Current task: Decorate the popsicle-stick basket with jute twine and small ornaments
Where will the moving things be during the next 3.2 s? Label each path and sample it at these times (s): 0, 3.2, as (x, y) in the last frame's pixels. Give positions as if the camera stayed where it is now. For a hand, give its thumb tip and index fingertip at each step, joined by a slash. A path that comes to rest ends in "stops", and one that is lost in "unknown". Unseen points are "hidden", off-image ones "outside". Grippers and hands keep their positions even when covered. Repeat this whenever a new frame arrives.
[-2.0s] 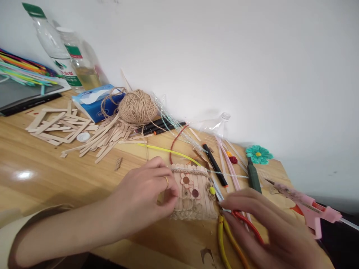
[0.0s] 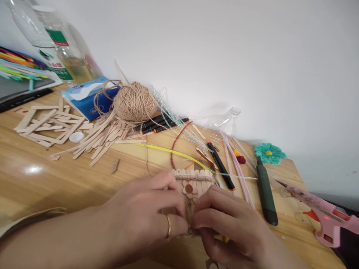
short piece of jute twine: (190, 217) (187, 225)
left hand: (184, 217)/(185, 233) (153, 208)/(159, 217)
right hand: (207, 220)/(193, 235) (224, 231)/(210, 222)

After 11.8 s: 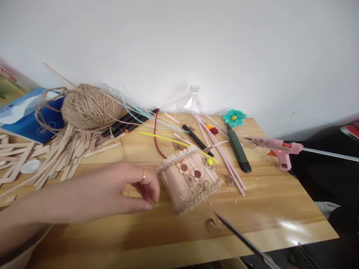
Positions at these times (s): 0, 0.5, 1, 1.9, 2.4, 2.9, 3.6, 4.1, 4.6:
popsicle-stick basket: (188, 179) (193, 177) (191, 166) (187, 165) stops
short piece of jute twine: (191, 187) (191, 185) (188, 172) (187, 172) (188, 175) (189, 178) (190, 178) (189, 175) (189, 175)
left hand: (149, 196)/(154, 203) (180, 189)/(182, 189) (175, 171)/(180, 174) (182, 172)/(183, 179) (185, 176)/(184, 178) (185, 181)/(186, 186) (185, 183)/(181, 188) (180, 190)/(189, 194) (174, 188)/(187, 195)

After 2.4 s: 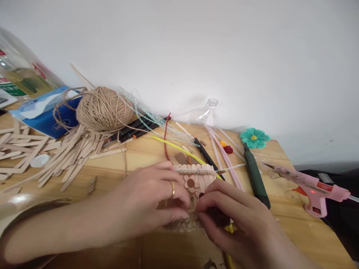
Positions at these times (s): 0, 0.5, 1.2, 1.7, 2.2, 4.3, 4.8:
popsicle-stick basket: (192, 196) (192, 197) (190, 197) (190, 195) (191, 197) (187, 195) (195, 179)
left hand: (188, 210)/(187, 214) (187, 219)/(188, 227) (187, 223)/(181, 226) (180, 237)/(190, 235) (173, 227)/(188, 237) (172, 229)/(187, 160) (174, 201)/(190, 147)
right hand: (205, 204)/(196, 216) (207, 211)/(198, 222) (210, 211)/(200, 224) (208, 207)/(197, 218) (218, 200)/(203, 205) (196, 228)/(195, 218) unknown

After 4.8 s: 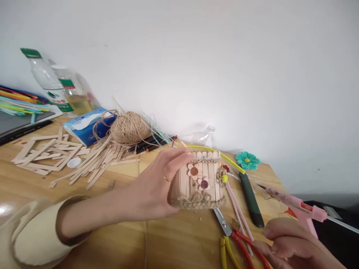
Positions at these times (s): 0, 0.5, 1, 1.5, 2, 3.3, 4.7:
popsicle-stick basket: (197, 180) (199, 205) outside outside (170, 257) (160, 189) (189, 190)
left hand: (181, 198)/(197, 156) (178, 217)/(200, 183) unknown

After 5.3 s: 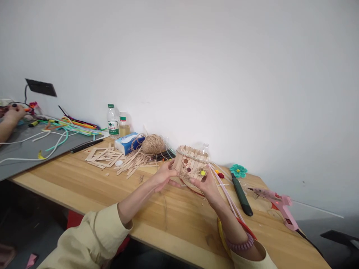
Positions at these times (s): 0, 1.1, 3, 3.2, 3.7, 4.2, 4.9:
popsicle-stick basket: (191, 167) (192, 165) (194, 163) (191, 164) (182, 169) (179, 167) (178, 169)
left hand: (183, 169)/(184, 160) (181, 170)/(181, 158) (181, 165)/(182, 162) (174, 156)/(181, 159) (175, 159)/(178, 156) unknown
right hand: (189, 177)/(196, 162) (194, 174)/(194, 162) (199, 172)/(193, 160) unknown

